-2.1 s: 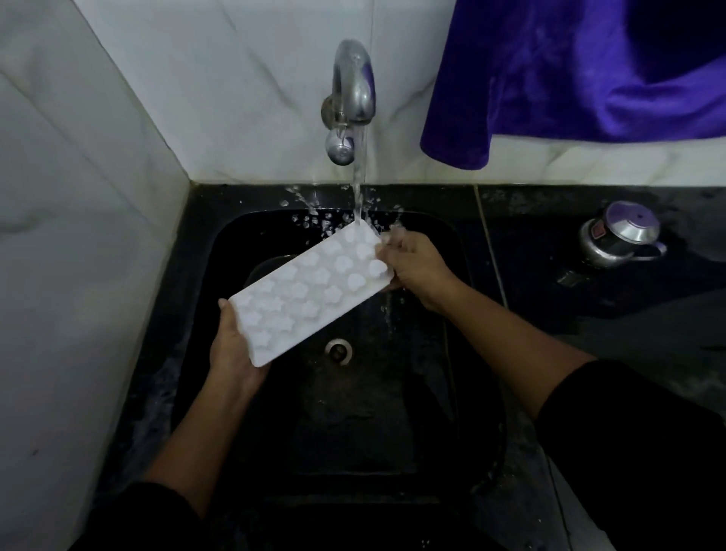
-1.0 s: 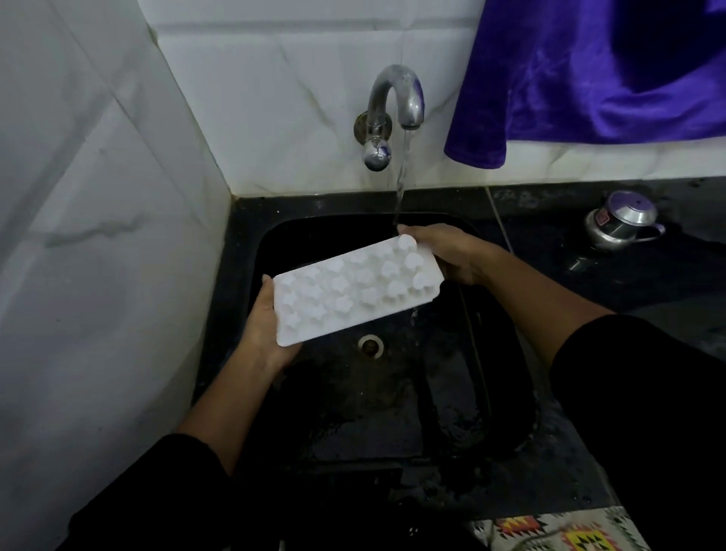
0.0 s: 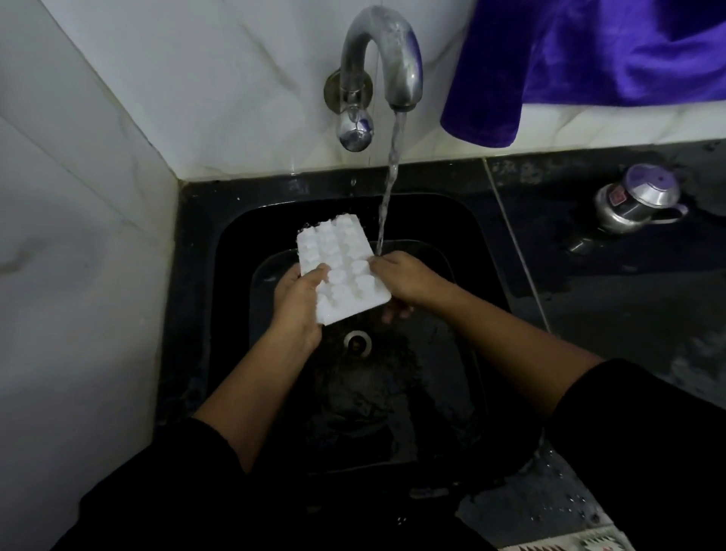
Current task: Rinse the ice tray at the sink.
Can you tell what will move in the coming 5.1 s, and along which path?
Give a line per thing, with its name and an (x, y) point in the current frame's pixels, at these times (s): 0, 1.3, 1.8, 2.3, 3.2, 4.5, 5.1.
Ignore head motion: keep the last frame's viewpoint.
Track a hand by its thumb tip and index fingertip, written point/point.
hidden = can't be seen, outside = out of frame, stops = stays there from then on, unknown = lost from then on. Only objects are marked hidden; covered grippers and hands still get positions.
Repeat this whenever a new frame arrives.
white plastic ice tray: (343, 269) (364, 289) (390, 275) (417, 261) (404, 298) (415, 246) (324, 249)
left hand: (332, 270)/(332, 262) (348, 285)/(340, 264) (362, 269)/(370, 259) (380, 261)/(384, 248) (358, 237)/(352, 249) (346, 289)/(353, 262) (250, 260)/(251, 229)
right hand: (373, 256)/(372, 282) (392, 237)/(381, 253) (406, 256)/(404, 278) (433, 246)/(426, 263) (415, 280)/(413, 290) (481, 208)/(465, 212) (398, 259)/(384, 251)

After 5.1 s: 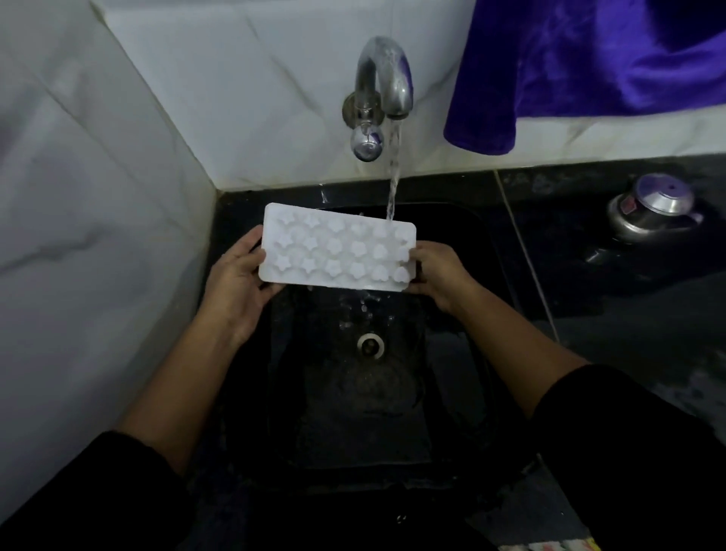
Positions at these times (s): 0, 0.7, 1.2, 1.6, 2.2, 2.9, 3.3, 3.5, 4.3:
white plastic ice tray: (337, 248) (433, 249) (383, 267) (385, 262) (330, 239) (431, 240) (432, 230) (411, 227) (433, 244)
left hand: (271, 254)/(273, 228) (358, 290)/(360, 269) (303, 287)/(320, 300) (305, 271)/(317, 262) (250, 258)/(263, 236) (363, 270)/(367, 264) (353, 230)/(367, 218) (329, 228)/(344, 216) (353, 262)/(369, 262)
right hand: (405, 260)/(393, 253) (517, 235)/(496, 203) (443, 219)/(457, 236) (451, 235)/(455, 247) (412, 229)/(405, 219) (502, 216)/(493, 205) (507, 237)/(499, 228) (483, 235)/(475, 227) (506, 218)/(495, 211)

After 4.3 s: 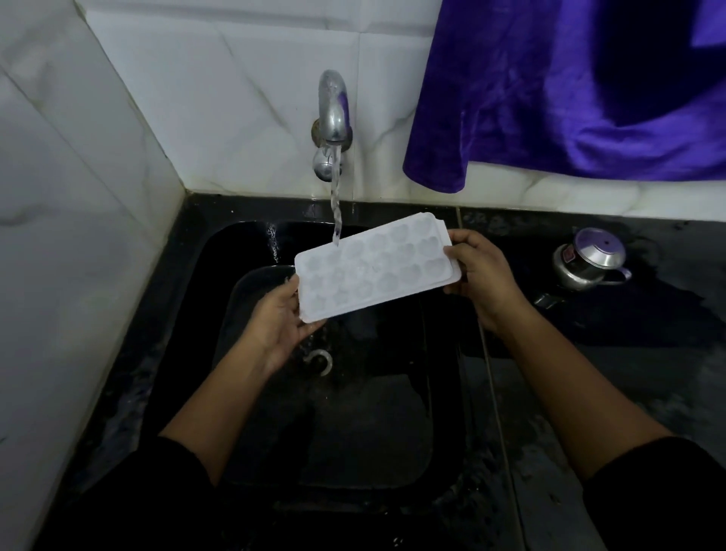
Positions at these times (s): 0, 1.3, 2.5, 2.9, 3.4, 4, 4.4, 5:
white plastic ice tray: (378, 267) (287, 290) (268, 254) (282, 326) (269, 360) (268, 359) (264, 309) (277, 348)
left hand: (300, 275)/(316, 277) (214, 275)/(237, 271) (149, 232)/(175, 231) (201, 306)/(212, 309) (190, 351)/(205, 329) (199, 335)/(213, 330) (180, 296)/(186, 279) (205, 319)/(212, 306)
right hand: (447, 252)/(437, 243) (326, 152)/(319, 177) (355, 214)/(349, 213) (345, 296)/(340, 311) (331, 336)/(332, 341) (322, 318)/(324, 326) (335, 286)/(328, 291) (339, 317)/(330, 327)

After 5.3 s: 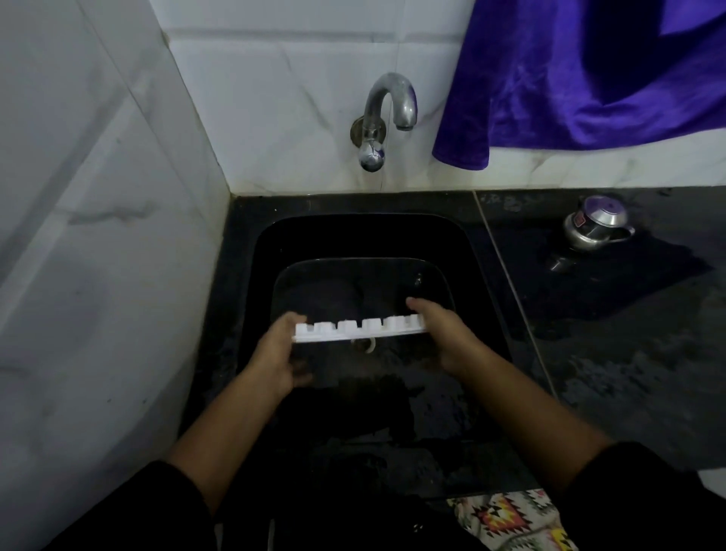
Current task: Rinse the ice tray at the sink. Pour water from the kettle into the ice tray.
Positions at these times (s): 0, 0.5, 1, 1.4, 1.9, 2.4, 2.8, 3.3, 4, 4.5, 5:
white plastic ice tray: (360, 329) (354, 284) (349, 337) (407, 302) (546, 297) (641, 311) (648, 314) (640, 316) stops
small steel kettle: (596, 223) (596, 223) (596, 223) (596, 223) (596, 223) (596, 223) (596, 223) (596, 223) (604, 229) outside outside
left hand: (303, 313)/(311, 312) (293, 289)/(286, 272) (296, 336)/(306, 349) (321, 287)/(348, 324) (501, 304)/(512, 313) (623, 326)/(615, 320) (643, 335)/(603, 325) (624, 342)/(576, 320) (615, 341)/(572, 319) (616, 341)/(569, 320) (630, 344)/(567, 323)
right hand: (407, 293)/(401, 306) (420, 267)/(412, 271) (399, 314)/(399, 325) (482, 299)/(483, 310) (606, 298)/(604, 307) (687, 309)/(686, 319) (697, 312)/(697, 324) (677, 249)/(670, 256) (637, 232)/(650, 235) outside outside

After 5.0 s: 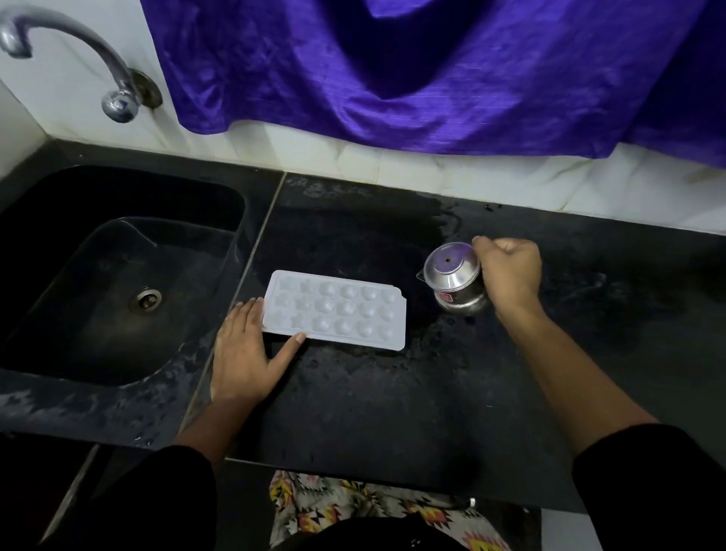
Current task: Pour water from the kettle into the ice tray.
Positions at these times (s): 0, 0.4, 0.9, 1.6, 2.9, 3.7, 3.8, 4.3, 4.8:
small steel kettle: (456, 277) (450, 269) (459, 258) (427, 264) (397, 260) (396, 245) (387, 251) (376, 253) (364, 243)
right hand: (477, 241)/(481, 267) (467, 228)/(476, 260) (481, 223)/(484, 238) (439, 223)/(449, 251) (401, 216)/(418, 245) (405, 205)/(412, 227) (392, 208)/(407, 235) (382, 213)/(396, 235) (373, 202)/(382, 222)

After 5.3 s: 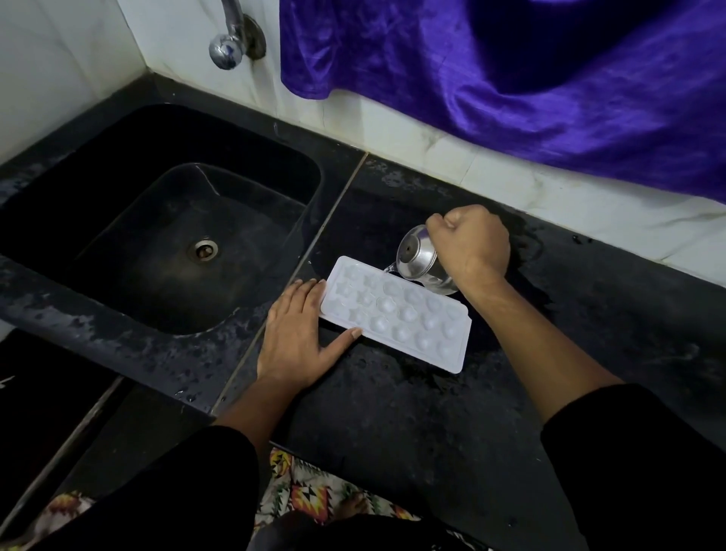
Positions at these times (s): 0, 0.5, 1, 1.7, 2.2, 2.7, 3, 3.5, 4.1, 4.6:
small steel kettle: (425, 259) (436, 241) (412, 247) (424, 234) (400, 259) (410, 256) (434, 248) (423, 273) (469, 250) (448, 283)
right hand: (441, 215)/(454, 245) (462, 199)/(474, 222) (407, 204)/(441, 233) (445, 193)/(453, 216) (388, 218)/(424, 244) (408, 211)/(442, 241) (461, 207)/(465, 231) (414, 232)/(452, 260) (505, 209)/(501, 231) (442, 242)/(478, 273)

